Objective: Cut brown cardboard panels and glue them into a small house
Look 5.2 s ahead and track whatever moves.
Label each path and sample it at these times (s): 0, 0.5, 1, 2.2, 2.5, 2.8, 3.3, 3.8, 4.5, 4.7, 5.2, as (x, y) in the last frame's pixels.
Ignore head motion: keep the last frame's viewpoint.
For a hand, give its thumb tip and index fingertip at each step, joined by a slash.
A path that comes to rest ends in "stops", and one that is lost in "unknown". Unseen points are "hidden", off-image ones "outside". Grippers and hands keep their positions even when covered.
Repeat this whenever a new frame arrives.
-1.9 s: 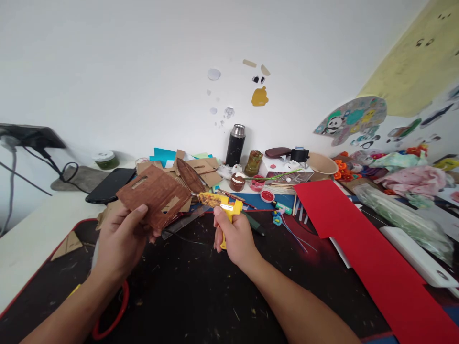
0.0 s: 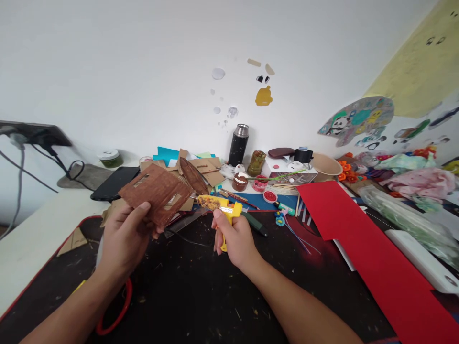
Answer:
brown cardboard panel with two slots: (157, 194) (157, 194) (156, 194) (156, 193) (155, 193) (155, 193) (146, 189) (134, 185) (135, 186) (139, 186) (142, 187)
yellow hot glue gun: (222, 206) (222, 208) (221, 207) (222, 207) (222, 206) (222, 206) (212, 214) (184, 241) (176, 247) (178, 242) (170, 261)
left hand: (156, 205)/(149, 206) (156, 205)/(148, 206) (156, 205)/(151, 208) (156, 204)/(150, 205) (155, 204)/(150, 207) (155, 204)/(151, 205) (146, 199)/(140, 200) (135, 195)/(131, 200) (136, 196)/(137, 202) (139, 197)/(139, 202) (142, 197)/(144, 204)
right hand: (215, 208)/(213, 230) (214, 208)/(213, 230) (213, 210)/(214, 232) (215, 208)/(214, 232) (215, 208)/(214, 232) (215, 208)/(214, 231) (203, 215)/(203, 235) (176, 243)/(180, 265) (171, 249)/(183, 256) (181, 242)/(187, 246) (176, 254)/(189, 262)

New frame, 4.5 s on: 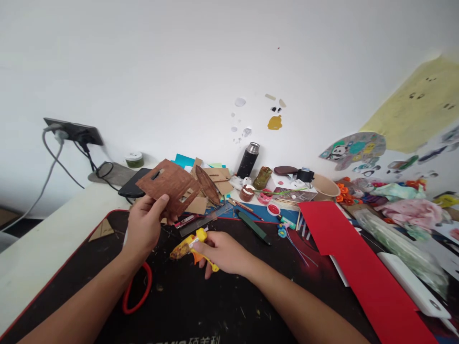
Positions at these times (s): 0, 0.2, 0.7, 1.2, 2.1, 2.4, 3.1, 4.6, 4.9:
brown cardboard panel with two slots: (169, 187) (171, 188) (173, 188) (172, 181) (228, 204) (244, 201) (250, 205) (228, 215) (228, 216)
yellow hot glue gun: (191, 245) (192, 241) (185, 257) (189, 251) stops
boat-shaped brown cardboard base: (207, 185) (207, 185) (207, 185) (207, 185) (207, 185) (207, 185) (206, 187) (218, 237) (219, 237)
left hand: (170, 195)/(168, 201) (172, 196)/(169, 201) (173, 197)/(172, 204) (180, 203)/(173, 211) (218, 231)/(232, 219) (210, 191)/(213, 183) (196, 181)/(206, 175) (213, 238)/(215, 217) (215, 240)/(215, 224)
right hand: (189, 245)/(197, 253) (196, 240)/(200, 245) (192, 251)/(201, 260) (216, 230)/(214, 235) (240, 214)/(231, 227) (256, 202)/(249, 221) (262, 203)/(258, 217) (234, 212)/(235, 216) (234, 212)/(236, 218)

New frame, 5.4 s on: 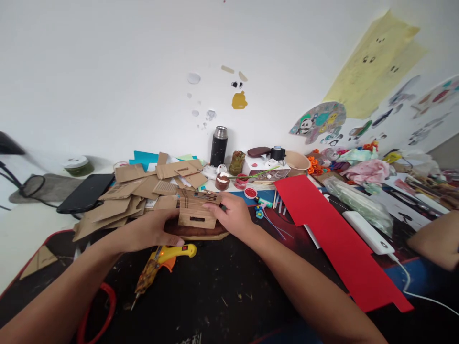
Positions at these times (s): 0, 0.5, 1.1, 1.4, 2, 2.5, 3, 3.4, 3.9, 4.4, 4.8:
brown cardboard panel with two slots: (198, 208) (198, 205) (201, 204) (198, 199) (198, 201) (199, 198) (209, 185) (210, 183) (203, 176) (208, 182) (209, 184)
boat-shaped brown cardboard base: (194, 232) (196, 230) (198, 229) (196, 225) (194, 227) (194, 225) (195, 206) (194, 206) (193, 201) (196, 206) (196, 208)
left hand: (186, 241)/(191, 221) (186, 239)/(195, 221) (193, 221)/(183, 230) (190, 218)/(182, 224) (189, 218)/(184, 223) (188, 215)/(183, 217) (192, 208)/(192, 195) (193, 201)/(192, 193) (188, 196)/(186, 185) (192, 198)/(190, 189) (191, 198)/(190, 191)
right hand: (203, 204)/(209, 209) (202, 201)/(211, 205) (204, 200)/(212, 204) (205, 210)/(213, 211) (205, 218)/(217, 219) (205, 213)/(217, 217) (212, 201)/(220, 207) (211, 201)/(217, 208) (226, 189)/(222, 199) (211, 200)/(220, 205) (213, 202)/(221, 209)

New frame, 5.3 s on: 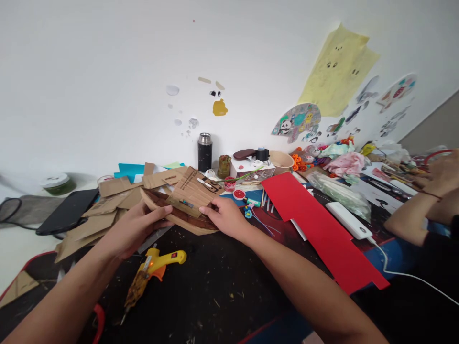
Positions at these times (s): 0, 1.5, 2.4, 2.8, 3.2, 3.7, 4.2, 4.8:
brown cardboard panel with two slots: (194, 192) (200, 191) (197, 194) (196, 191) (196, 194) (191, 200) (187, 205) (187, 202)
right hand: (199, 209)/(208, 215) (198, 210)/(206, 217) (198, 209)/(207, 217) (197, 210)/(207, 215) (196, 215)/(206, 217) (196, 219)/(205, 222) (194, 222)/(197, 220) (196, 220)/(194, 209)

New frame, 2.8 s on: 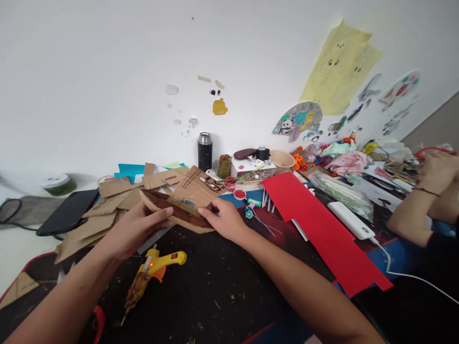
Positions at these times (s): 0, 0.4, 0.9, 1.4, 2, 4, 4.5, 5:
brown cardboard panel with two slots: (196, 191) (196, 194) (192, 200) (187, 205) (187, 202) (147, 216) (178, 194) (189, 183)
boat-shaped brown cardboard base: (179, 214) (179, 215) (178, 219) (177, 224) (178, 219) (141, 259) (172, 225) (185, 210)
left hand: (176, 206)/(177, 196) (177, 208)/(177, 200) (172, 209)/(167, 200) (177, 209)/(170, 204) (175, 200)/(172, 195) unknown
right hand: (198, 210)/(208, 215) (196, 215)/(206, 218) (196, 219)/(205, 222) (194, 222)/(197, 220) (196, 220)/(194, 209) (181, 223)/(184, 219) (198, 206)/(201, 207) (208, 198)/(208, 198)

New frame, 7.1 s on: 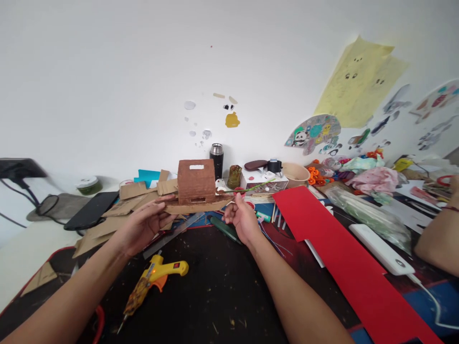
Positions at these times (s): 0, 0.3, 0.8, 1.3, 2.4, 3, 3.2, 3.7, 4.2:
brown cardboard panel with two slots: (196, 181) (202, 182) (191, 183) (195, 187) (197, 190) (196, 192) (196, 192) (198, 200) (198, 200)
boat-shaped brown cardboard base: (195, 206) (197, 207) (190, 210) (186, 215) (186, 219) (186, 222) (185, 222) (180, 226) (179, 227)
left hand: (168, 204)/(173, 196) (173, 207)/(176, 196) (175, 214)/(172, 207) (177, 219)/(172, 212) (181, 220)/(175, 214) (180, 223)/(174, 218) (181, 223)/(175, 219) (178, 233)/(172, 226) (176, 234)/(174, 227)
right hand: (237, 192)/(228, 205) (229, 197)/(228, 209) (229, 197)/(228, 194) (214, 211)/(213, 204) (213, 210)/(213, 213) (213, 210)/(214, 213) (213, 210)/(212, 212) (203, 225)/(201, 222) (202, 225)/(201, 225)

